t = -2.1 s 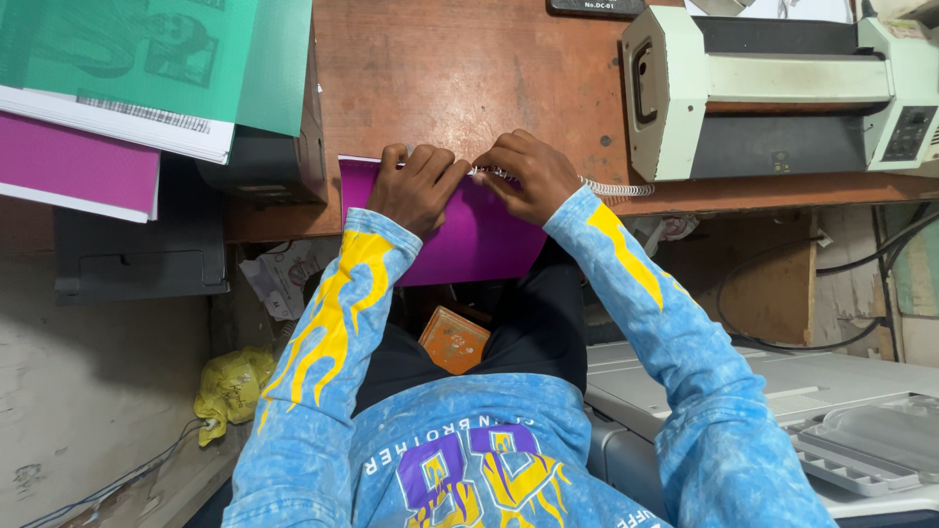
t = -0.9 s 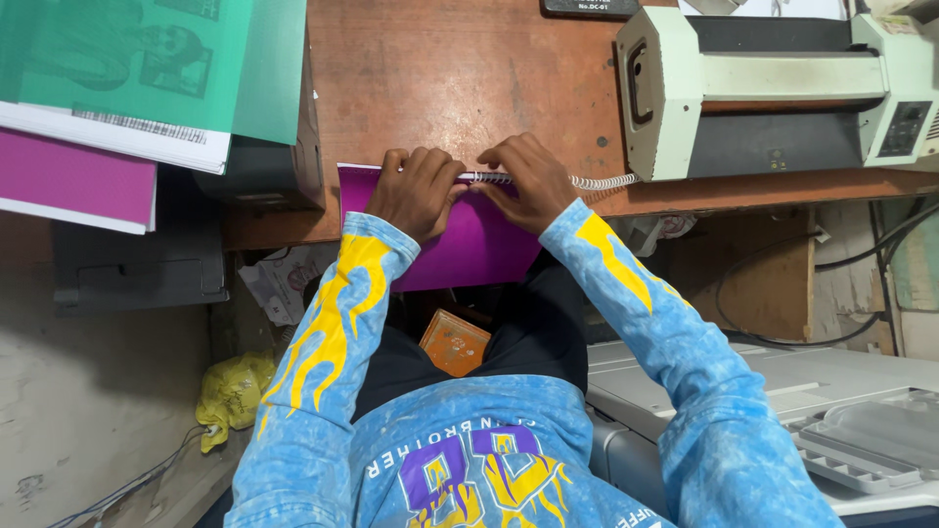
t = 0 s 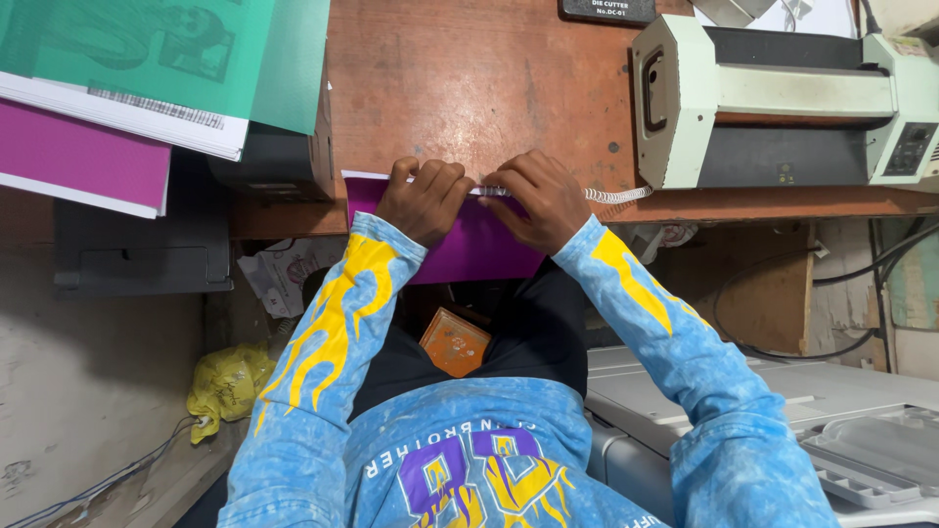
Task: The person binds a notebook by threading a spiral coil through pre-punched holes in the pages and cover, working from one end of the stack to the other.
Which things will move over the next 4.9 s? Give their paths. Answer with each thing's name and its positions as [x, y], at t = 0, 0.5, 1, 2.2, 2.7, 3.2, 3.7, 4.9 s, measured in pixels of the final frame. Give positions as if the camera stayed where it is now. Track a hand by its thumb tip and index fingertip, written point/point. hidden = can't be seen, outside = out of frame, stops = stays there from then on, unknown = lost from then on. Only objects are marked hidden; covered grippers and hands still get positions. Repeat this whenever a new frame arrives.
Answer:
white spiral binding coil: [588, 194] [574, 183] [579, 187] [573, 170] [560, 163] [564, 164] [562, 161] [576, 176]
left hand: [461, 193]/[466, 177] [458, 187]/[464, 165] [462, 192]/[455, 186] [452, 175]/[459, 162] [452, 174]/[452, 160] [448, 175]/[454, 157] [449, 173]/[448, 156] [432, 174]/[445, 139]
right hand: [484, 202]/[492, 182] [480, 188]/[485, 174] [485, 197]/[486, 183] [469, 167]/[475, 161] [464, 175]/[465, 147] [466, 172]/[466, 150] [460, 171]/[465, 156] [460, 170]/[462, 162]

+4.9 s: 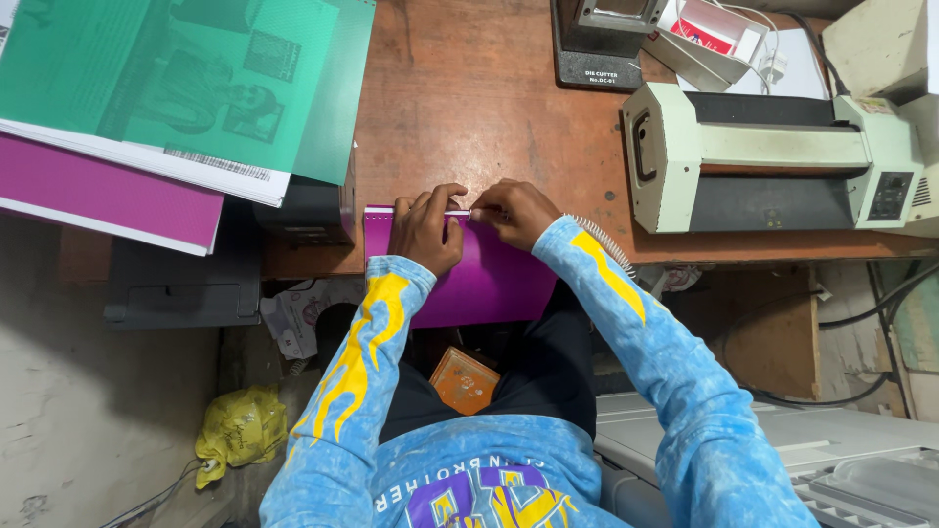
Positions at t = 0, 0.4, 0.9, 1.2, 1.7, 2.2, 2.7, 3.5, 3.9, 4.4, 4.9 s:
purple-covered notebook: [472, 267] [472, 267] [471, 267] [471, 268] [470, 268] [473, 267] [505, 231] [511, 234] [514, 239] [512, 234] [502, 235]
white spiral binding coil: [581, 221] [584, 217] [586, 223] [579, 216] [564, 218] [568, 217] [671, 204] [650, 206] [654, 206] [652, 203] [643, 196]
left hand: [450, 221]/[462, 190] [452, 220]/[458, 180] [444, 220]/[454, 180] [445, 220]/[454, 181] [453, 221]/[457, 186] [461, 231]/[456, 212] [469, 218]/[485, 194] [480, 201]/[499, 183] [496, 207]/[500, 193] [491, 207]/[492, 198] [459, 206]/[476, 190]
right hand: [475, 218]/[477, 210] [471, 215]/[476, 209] [473, 215]/[472, 211] [466, 223]/[471, 210] [465, 219]/[474, 212] [475, 220]/[474, 212] [524, 231]/[524, 186] [522, 195]/[526, 184] [521, 208]/[526, 180] [519, 204]/[525, 189] [515, 202]/[515, 185]

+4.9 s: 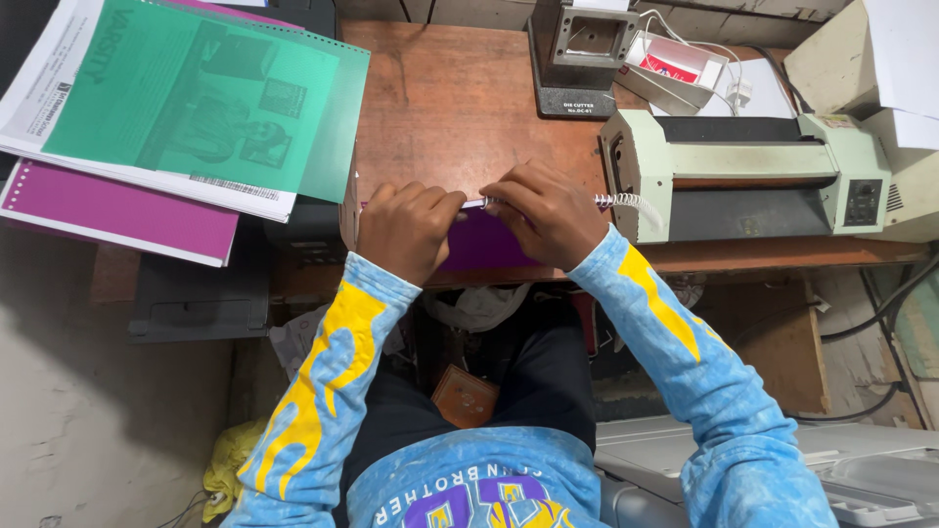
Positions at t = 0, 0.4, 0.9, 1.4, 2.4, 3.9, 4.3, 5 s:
purple-covered notebook: [481, 241] [473, 254] [477, 282] [471, 278] stops
white spiral binding coil: [602, 199] [602, 208] [581, 223] [554, 213] [553, 212] [549, 218] [553, 216] [541, 215]
left hand: [443, 218]/[457, 203] [458, 231]/[463, 211] [460, 238]/[458, 234] [446, 230]/[452, 220] [448, 225]/[452, 218] [450, 231]/[453, 215] [446, 231]/[448, 196] [439, 231]/[446, 196]
right hand: [491, 211]/[489, 195] [485, 230]/[482, 202] [479, 232]/[484, 225] [465, 223]/[469, 214] [471, 220]/[474, 215] [466, 227]/[467, 216] stops

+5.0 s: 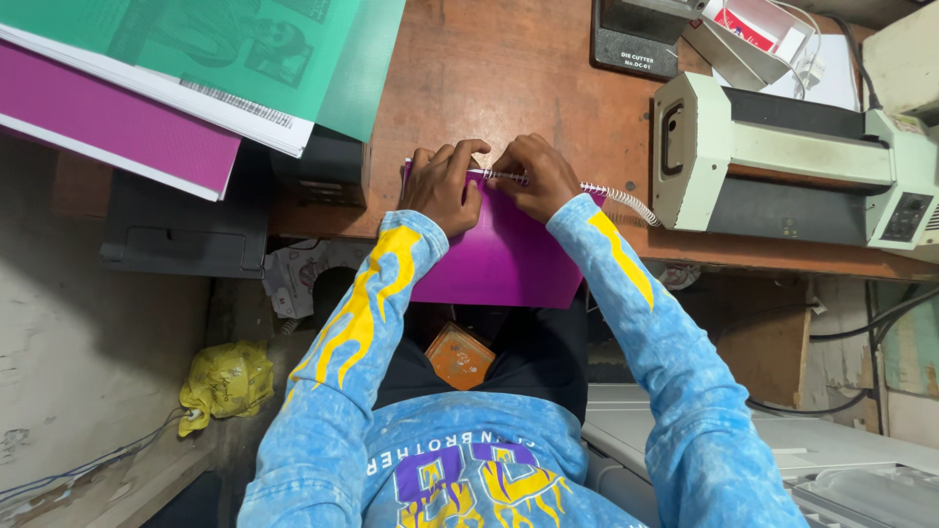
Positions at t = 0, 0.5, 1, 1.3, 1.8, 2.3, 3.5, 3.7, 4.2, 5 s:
purple-covered notebook: [491, 239] [491, 242] [491, 241] [492, 240] [494, 241] [494, 245] [484, 200] [479, 190] [488, 189] [478, 210]
white spiral binding coil: [585, 186] [582, 192] [588, 193] [597, 193] [600, 199] [584, 198] [587, 118] [573, 103] [562, 107] [572, 130]
left hand: [470, 185]/[485, 146] [468, 188]/[484, 151] [469, 188]/[486, 138] [469, 186]/[482, 138] [466, 187]/[482, 141] [482, 185]/[485, 147] [478, 174]/[465, 124] [490, 197]/[466, 147] [490, 198]/[468, 146] [441, 147]/[439, 139]
right hand: [494, 182]/[501, 172] [486, 184]/[493, 173] [488, 182]/[494, 172] [487, 175]/[488, 163] [487, 177]/[488, 170] [485, 191]/[488, 173] [508, 116]/[522, 81] [496, 55]/[512, 22] [483, 121]/[486, 82] [497, 145]/[499, 123]

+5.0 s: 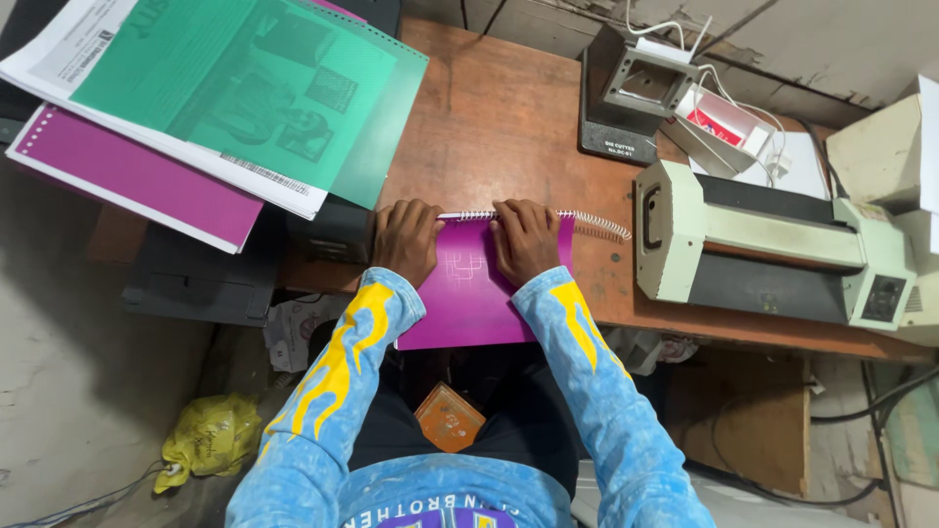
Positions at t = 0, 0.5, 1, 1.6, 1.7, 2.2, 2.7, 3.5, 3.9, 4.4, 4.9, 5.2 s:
white spiral binding coil: [560, 214] [550, 221] [553, 220] [561, 226] [561, 228] [555, 230] [555, 231] [555, 227] [550, 226] [564, 239] stops
left hand: [441, 224]/[440, 217] [450, 228]/[446, 219] [450, 227]/[447, 216] [434, 236]/[456, 215] [434, 237]/[457, 216] [458, 239]/[453, 219] [456, 237]/[461, 220] [456, 234]/[459, 218] [451, 232]/[454, 215] [464, 240]/[460, 218] stops
right hand: [492, 224]/[495, 205] [471, 229]/[476, 216] [473, 226]/[475, 214] [471, 232]/[473, 218] [471, 231]/[473, 219] [469, 234]/[474, 219] [469, 228]/[477, 221] [469, 225]/[474, 217] [467, 226]/[470, 214] [473, 224]/[475, 223] stops

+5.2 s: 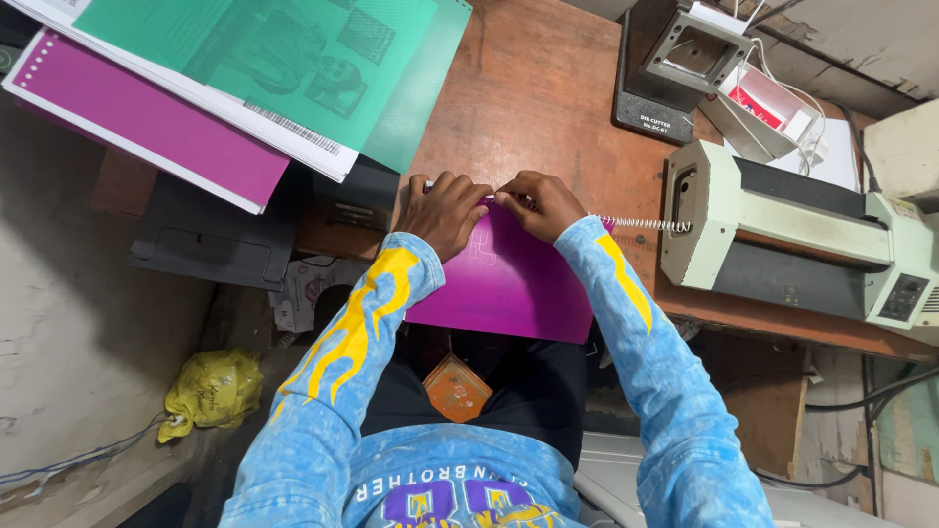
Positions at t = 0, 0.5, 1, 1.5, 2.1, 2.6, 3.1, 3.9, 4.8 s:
purple-covered notebook: [499, 270] [498, 269] [498, 268] [498, 270] [490, 288] stops
white spiral binding coil: [596, 219] [591, 216] [589, 216] [590, 219] [593, 240] [587, 242] [588, 241] stops
left hand: [484, 212]/[485, 191] [485, 211]/[482, 194] [481, 210]/[481, 192] [487, 209]/[481, 195] [461, 224]/[478, 216] [459, 228]/[474, 220] [459, 234]/[472, 224] [468, 229]/[479, 221] [471, 226]/[480, 219]
right hand: [498, 199]/[500, 196] [496, 198]/[502, 194] [493, 202]/[495, 195] [498, 211]/[500, 196] [489, 238]/[489, 218] [489, 231]/[491, 226] [488, 234]/[490, 222] [490, 232]/[493, 224] [496, 234]/[503, 228]

